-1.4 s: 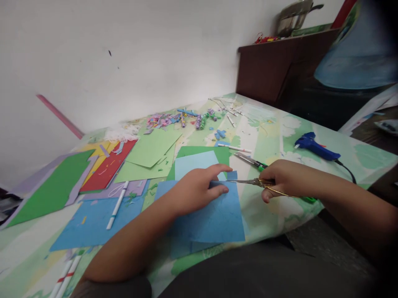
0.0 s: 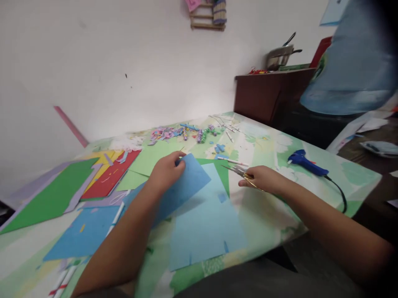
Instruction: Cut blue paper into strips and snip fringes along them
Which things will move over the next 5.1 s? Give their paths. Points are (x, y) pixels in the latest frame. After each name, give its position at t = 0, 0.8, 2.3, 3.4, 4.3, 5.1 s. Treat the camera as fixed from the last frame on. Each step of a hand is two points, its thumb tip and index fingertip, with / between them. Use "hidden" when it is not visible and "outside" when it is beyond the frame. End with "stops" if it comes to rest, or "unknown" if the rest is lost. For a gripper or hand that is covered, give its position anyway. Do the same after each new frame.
gold-handled scissors: (243, 173) (227, 163) (224, 142) (253, 147) (256, 149) (230, 172)
blue paper sheet: (180, 187) (202, 199) (182, 162) (218, 140) (220, 125) (179, 128)
small square blue paper scrap: (222, 197) hidden (214, 145) hidden hidden hidden
left hand: (183, 161)/(186, 158) (199, 161)/(196, 156) (160, 147)/(158, 145) (212, 166)/(210, 156) (203, 154)/(202, 150) (200, 140)/(202, 145)
right hand: (236, 183)/(250, 184) (216, 168)/(222, 173) (215, 146)/(214, 151) (236, 144)/(242, 150) (239, 141)/(243, 140) (219, 168)/(225, 178)

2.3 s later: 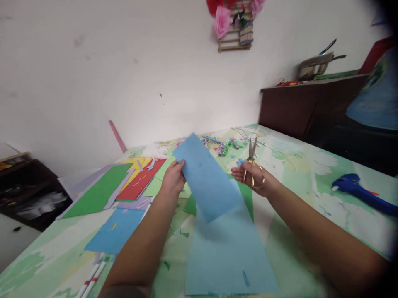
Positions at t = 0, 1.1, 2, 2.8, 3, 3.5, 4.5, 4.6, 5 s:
gold-handled scissors: (251, 161) (287, 170) (291, 173) (258, 195) (252, 192) (249, 193) (248, 195) stops
blue paper sheet: (205, 176) (245, 158) (248, 144) (207, 146) (218, 142) (219, 147) (222, 153) stops
left hand: (186, 160)/(184, 158) (238, 187)/(236, 175) (228, 173)/(227, 168) (227, 159)/(228, 163) (235, 159)/(236, 168) (234, 165)/(239, 180) (236, 171)/(242, 187) (236, 171)/(242, 189) (238, 173)/(244, 192)
right hand: (241, 164)/(239, 168) (266, 165)/(272, 171) (271, 163)/(275, 161) (246, 189)/(252, 200) (241, 188)/(247, 198) (236, 191)/(240, 200) (237, 196)/(239, 204) stops

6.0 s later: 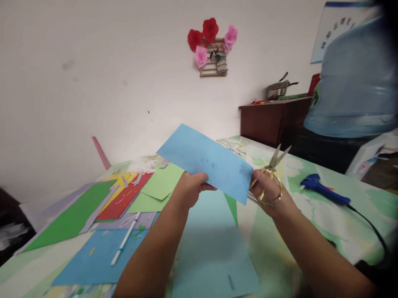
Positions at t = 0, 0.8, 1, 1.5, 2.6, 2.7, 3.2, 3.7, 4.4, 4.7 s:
gold-handled scissors: (271, 171) (241, 201) (228, 209) (223, 195) (217, 197) (217, 198) (215, 199) (217, 201) (219, 205) (218, 205)
blue paper sheet: (208, 161) (203, 128) (197, 131) (211, 130) (212, 134) (210, 133) (211, 135) stops
left hand: (209, 175)/(213, 174) (207, 164)/(207, 162) (204, 162)/(203, 162) (202, 163)/(204, 171) (204, 167)/(202, 176) (203, 167)/(202, 175) (203, 170)/(202, 179) (203, 171)/(203, 181) stops
right hand: (253, 174)/(255, 184) (229, 203)/(240, 212) (219, 212)/(231, 221) (211, 195)/(218, 207) (207, 195)/(211, 206) (207, 197)/(211, 207) (206, 200)/(208, 210) (209, 203)/(208, 212) (209, 206)/(215, 215) (208, 206)/(216, 214)

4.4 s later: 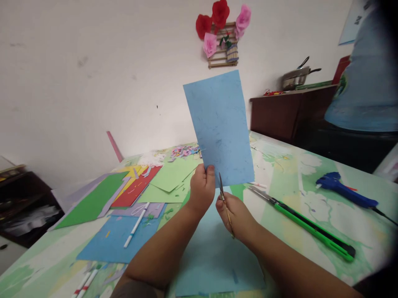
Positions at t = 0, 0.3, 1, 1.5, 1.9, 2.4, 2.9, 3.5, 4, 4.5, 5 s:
gold-handled scissors: (224, 199) (224, 199) (223, 197) (222, 195) (228, 196) (231, 193) (229, 192) (228, 190) (229, 191) (233, 191) (233, 192)
blue paper sheet: (220, 129) (220, 129) (218, 128) (218, 131) (230, 132) (247, 128) (243, 138) (239, 146) (240, 147) (254, 136) (251, 138)
left hand: (211, 167)/(210, 176) (210, 166)/(209, 177) (210, 166)/(209, 176) (209, 166)/(209, 177) (215, 170)/(215, 181) (221, 175)/(223, 182) (222, 176)/(220, 185) (220, 173)/(217, 182) (223, 175)/(219, 185) (228, 177)/(224, 188) (227, 177)/(223, 188)
right hand: (214, 200)/(220, 209) (213, 199)/(221, 208) (211, 199)/(218, 208) (212, 198)/(219, 208) (217, 194)/(222, 204) (220, 191)/(219, 201) (227, 186)/(217, 205) (231, 179)/(216, 207) (225, 185)/(220, 204) (224, 189)/(218, 200) (227, 190)/(218, 199)

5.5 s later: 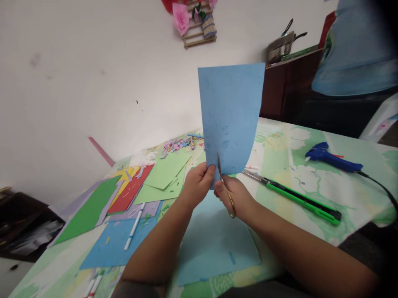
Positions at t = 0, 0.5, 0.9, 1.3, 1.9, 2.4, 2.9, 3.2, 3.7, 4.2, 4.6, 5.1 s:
gold-handled scissors: (223, 182) (222, 182) (221, 181) (221, 181) (222, 182) (223, 182) (224, 182) (224, 181) (224, 182) (230, 165) (219, 179) (224, 180)
blue paper sheet: (231, 118) (231, 117) (228, 126) (226, 126) (227, 122) (228, 121) (224, 122) (224, 120) (245, 135) (283, 166) stops
short blue paper strip: hidden hidden hidden hidden hidden hidden hidden hidden (211, 163) (194, 161) (192, 184) (202, 194)
left hand: (214, 166)/(211, 178) (213, 166)/(211, 179) (213, 166)/(212, 179) (213, 167)/(212, 179) (213, 167)/(212, 180) (215, 168)/(213, 182) (215, 168)/(214, 180) (215, 167)/(214, 179) (214, 167)/(214, 180) (198, 157)/(195, 157) (196, 175)/(198, 177) (207, 184)/(209, 186)
right hand: (213, 180)/(211, 188) (212, 182)/(212, 188) (212, 182)/(211, 191) (213, 183)/(210, 191) (213, 185)/(211, 190) (214, 184)/(212, 191) (215, 186)/(212, 191) (214, 185)/(211, 191) (215, 186)/(213, 192) (221, 162)/(221, 178) (212, 184)/(223, 184) (219, 189)/(231, 187)

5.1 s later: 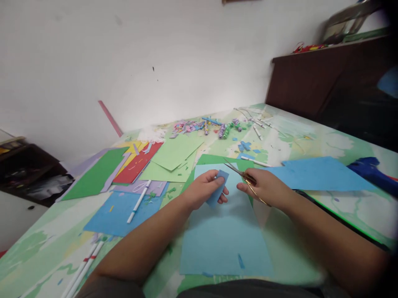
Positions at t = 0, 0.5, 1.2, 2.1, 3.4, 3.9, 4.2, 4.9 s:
gold-handled scissors: (244, 176) (239, 184) (238, 192) (240, 194) (241, 195) (243, 188) (240, 192) (240, 193)
short blue paper strip: (218, 187) (216, 187) (220, 190) (223, 195) (221, 193) (220, 183) (221, 185) (218, 189)
left hand: (227, 178)/(226, 180) (224, 180)/(227, 184) (226, 191)/(232, 196) (228, 195)/(237, 201) (230, 198)/(233, 202) (228, 185)/(230, 194) (228, 188)/(231, 197) (227, 192)/(232, 197)
right hand: (236, 185)/(250, 186) (233, 198)/(244, 194) (232, 211)/(239, 198) (234, 212)/(242, 199) (233, 211)/(245, 200) (236, 207)/(246, 195) (234, 209)/(245, 200) (236, 214)/(246, 203)

